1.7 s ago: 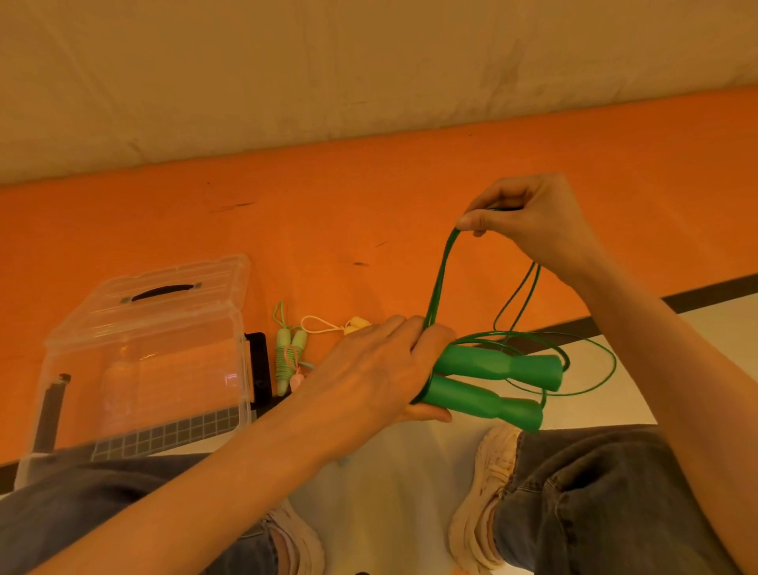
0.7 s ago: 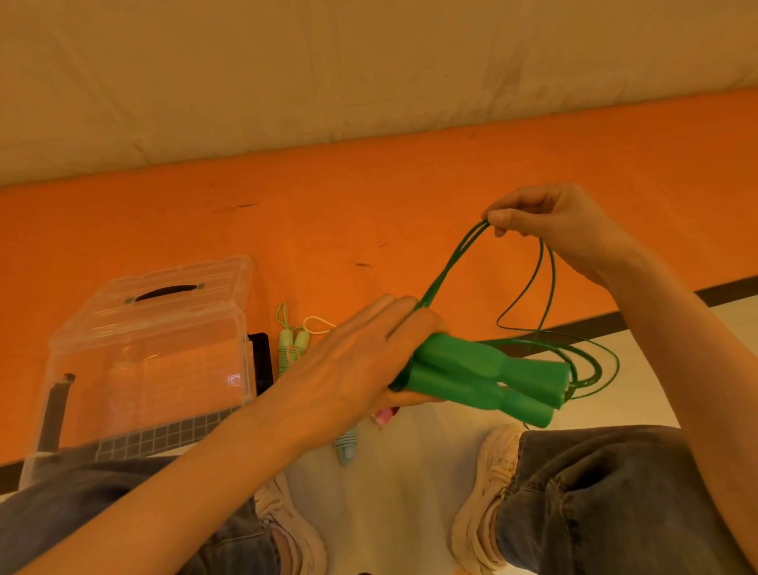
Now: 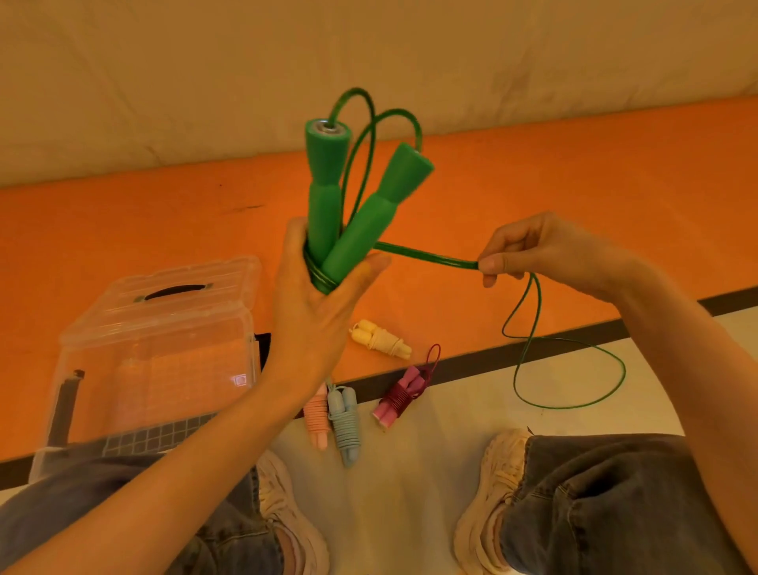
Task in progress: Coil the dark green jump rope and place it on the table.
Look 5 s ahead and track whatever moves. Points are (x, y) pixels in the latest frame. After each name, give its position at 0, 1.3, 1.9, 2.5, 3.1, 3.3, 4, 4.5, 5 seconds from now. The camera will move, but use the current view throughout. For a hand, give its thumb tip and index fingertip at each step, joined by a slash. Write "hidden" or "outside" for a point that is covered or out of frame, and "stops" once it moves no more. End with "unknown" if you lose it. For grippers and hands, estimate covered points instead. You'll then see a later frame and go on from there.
dark green jump rope: (349, 231) (287, 218) (356, 260) (380, 316) (395, 332) (423, 346) (462, 369) (462, 350) (454, 328)
left hand: (388, 255)/(352, 242) (314, 235)/(274, 218) (371, 293)/(339, 253) (389, 339)/(350, 312) (402, 358)/(375, 306) (429, 370)/(396, 322) (457, 385)/(436, 319) (456, 371)/(434, 311) (449, 347)/(426, 288)
right hand: (478, 268)/(476, 274) (474, 319)/(458, 335) (534, 277)/(529, 313) (518, 276)/(487, 261) (509, 228)/(503, 200) (488, 199)/(480, 193) (431, 242)/(428, 244) (435, 252)/(438, 254) (435, 270)/(439, 271)

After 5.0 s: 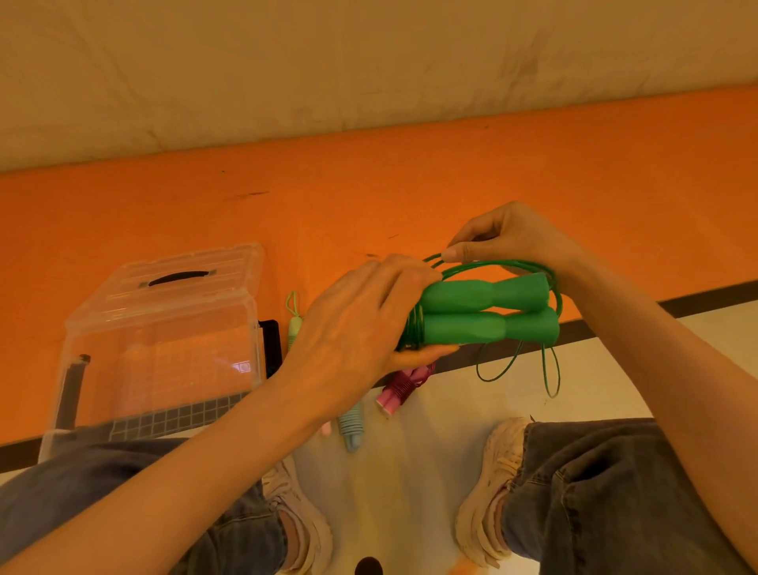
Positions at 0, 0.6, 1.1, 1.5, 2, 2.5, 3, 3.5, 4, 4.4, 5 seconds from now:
dark green jump rope: (462, 313) (363, 205) (365, 228) (387, 250) (351, 240) (345, 273) (395, 316) (452, 360) (440, 358) (444, 348) (379, 268)
left hand: (458, 332)/(435, 272) (378, 231)/(344, 194) (379, 251)/(346, 198) (409, 298)/(377, 213) (344, 278)/(311, 243) (338, 305)/(307, 280) (395, 332)/(367, 307) (446, 384)/(458, 288) (427, 369)/(424, 326) (442, 370)/(426, 316) (408, 299)/(374, 248)
right hand: (443, 256)/(446, 256) (447, 277)/(446, 278) (435, 354)/(426, 364) (474, 320)/(465, 336) (477, 291)/(454, 292) (564, 280)/(530, 287) (514, 165)/(515, 178) (456, 190)/(462, 200) (451, 204)/(457, 216) (458, 214)/(467, 205) (456, 208)/(476, 231)

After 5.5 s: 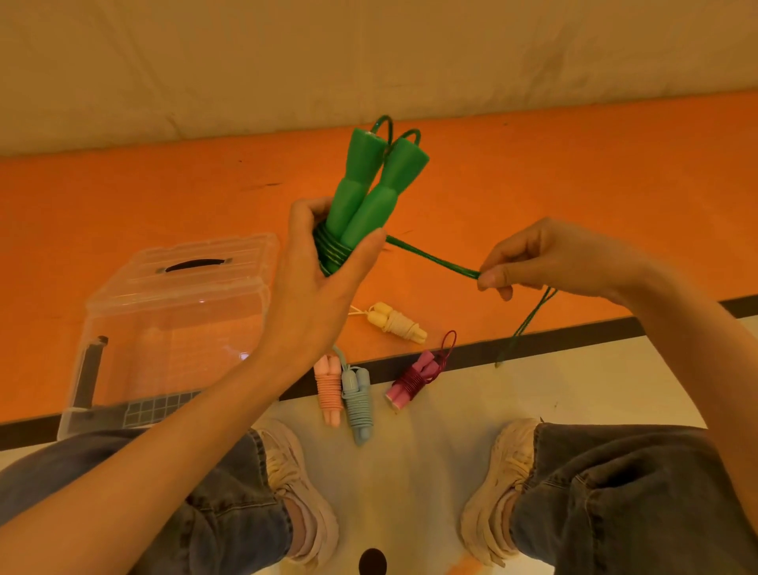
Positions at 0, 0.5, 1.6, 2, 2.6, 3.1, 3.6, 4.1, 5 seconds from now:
dark green jump rope: (359, 216) (370, 235) (348, 256) (400, 313) (449, 359) (457, 346) (388, 244) (364, 222) (364, 236)
left hand: (381, 230)/(353, 211) (388, 254)/(366, 205) (353, 281)/(325, 239) (411, 337)/(386, 293) (446, 380)/(469, 271) (459, 377)/(466, 296) (408, 272)/(391, 225) (392, 247)/(363, 228) (384, 272)/(354, 203)
right hand: (478, 278)/(474, 288) (471, 328)/(457, 345) (554, 274)/(538, 263) (537, 174)/(528, 190) (467, 191)/(472, 209) (470, 206)/(480, 217) (463, 249)/(479, 272) (460, 296)/(488, 321) (484, 305)/(463, 316)

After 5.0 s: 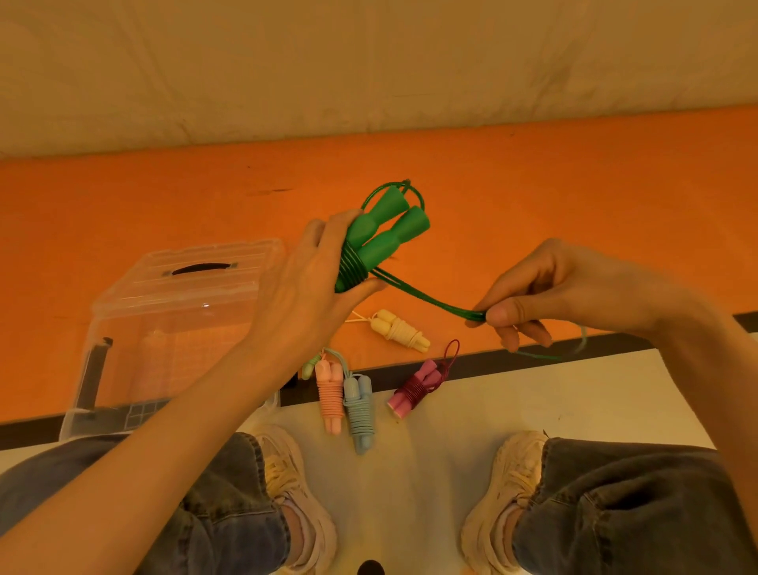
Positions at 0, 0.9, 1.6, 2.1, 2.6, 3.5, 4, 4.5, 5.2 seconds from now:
dark green jump rope: (371, 245) (364, 275) (433, 340) (445, 358) (389, 256) (329, 209) (314, 220) (320, 243) (377, 279)
left hand: (390, 282)/(361, 212) (370, 298)/(353, 253) (440, 364)/(436, 258) (452, 385)/(458, 321) (416, 288)/(398, 231) (361, 219)/(329, 191) (348, 235)/(309, 196) (353, 263)/(327, 231) (396, 309)/(372, 228)
right hand: (490, 317)/(468, 328) (548, 244)/(529, 263) (478, 197)/(471, 214) (460, 219)/(456, 233) (487, 216)/(484, 222) (462, 261)/(449, 275) (477, 295)/(462, 315) (504, 303)/(482, 322) (492, 331)/(471, 351)

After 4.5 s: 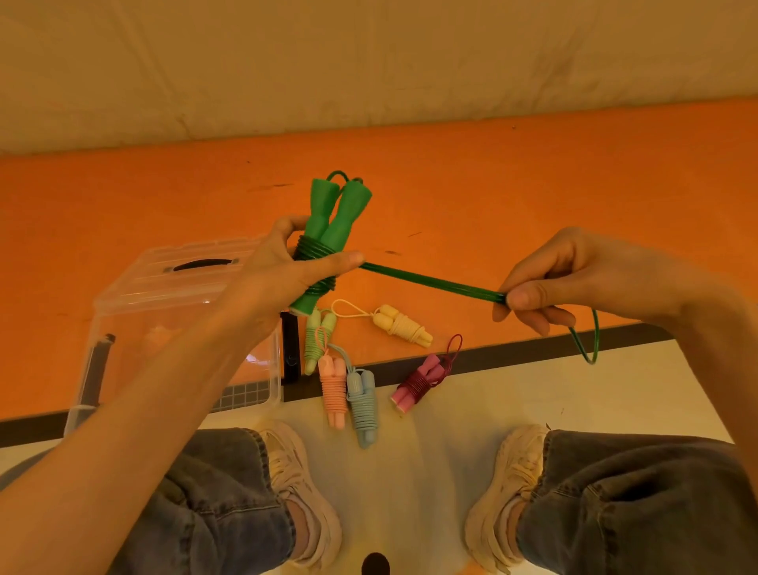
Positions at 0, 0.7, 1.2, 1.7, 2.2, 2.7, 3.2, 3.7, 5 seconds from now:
dark green jump rope: (326, 237) (383, 274) (374, 282) (414, 335) (440, 345) (454, 340) (387, 240) (354, 210) (378, 273)
left hand: (359, 257)/(331, 225) (402, 304)/(377, 222) (385, 298)/(359, 258) (436, 359)/(415, 315) (454, 376)/(438, 307) (464, 376)/(462, 301) (414, 269)/(390, 222) (386, 228)/(342, 198) (398, 292)/(367, 257)
right hand: (514, 296)/(491, 316) (502, 325)/(480, 345) (557, 270)/(539, 255) (518, 173)/(520, 165) (472, 203)/(475, 198) (446, 219)/(448, 216) (483, 246)/(470, 234) (490, 294)/(473, 307) (543, 283)/(513, 228)

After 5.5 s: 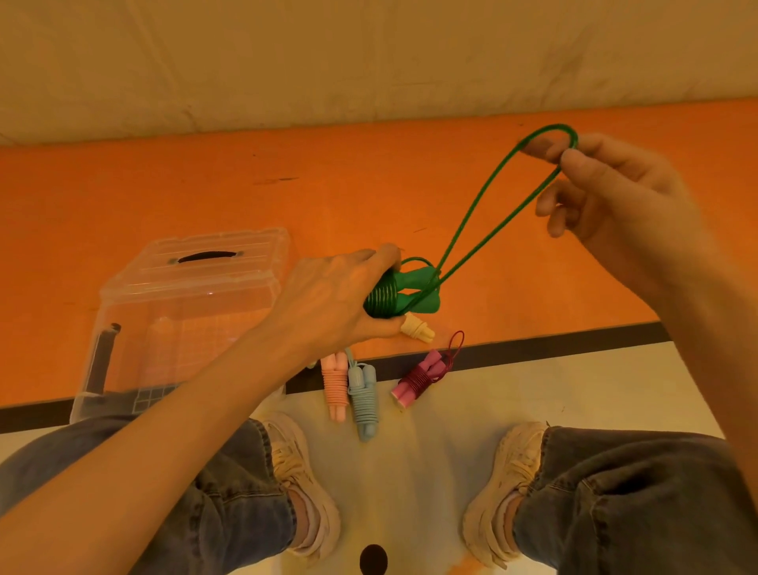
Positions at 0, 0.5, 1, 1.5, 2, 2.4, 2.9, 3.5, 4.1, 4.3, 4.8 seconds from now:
dark green jump rope: (397, 292) (417, 315) (441, 351) (454, 353) (443, 348) (443, 306) (371, 214) (361, 217) (356, 234) (362, 232) (391, 237)
left hand: (412, 312)/(391, 273) (438, 342)/(419, 298) (447, 384)/(435, 331) (452, 380)/(471, 313) (444, 372)/(472, 310) (456, 341)/(471, 266) (404, 233)/(380, 193) (388, 226)/(364, 207) (371, 214)/(371, 226) (386, 233)/(368, 224) (416, 258)/(388, 210)
right hand: (562, 161)/(546, 155) (522, 144)/(520, 127) (482, 182)/(485, 170) (470, 199)/(483, 200) (531, 189)/(519, 200) (519, 207)/(515, 203) (482, 250)/(474, 251) (466, 274)/(456, 279) (416, 314)/(412, 186) (419, 277)/(412, 211) (396, 284)/(398, 266)

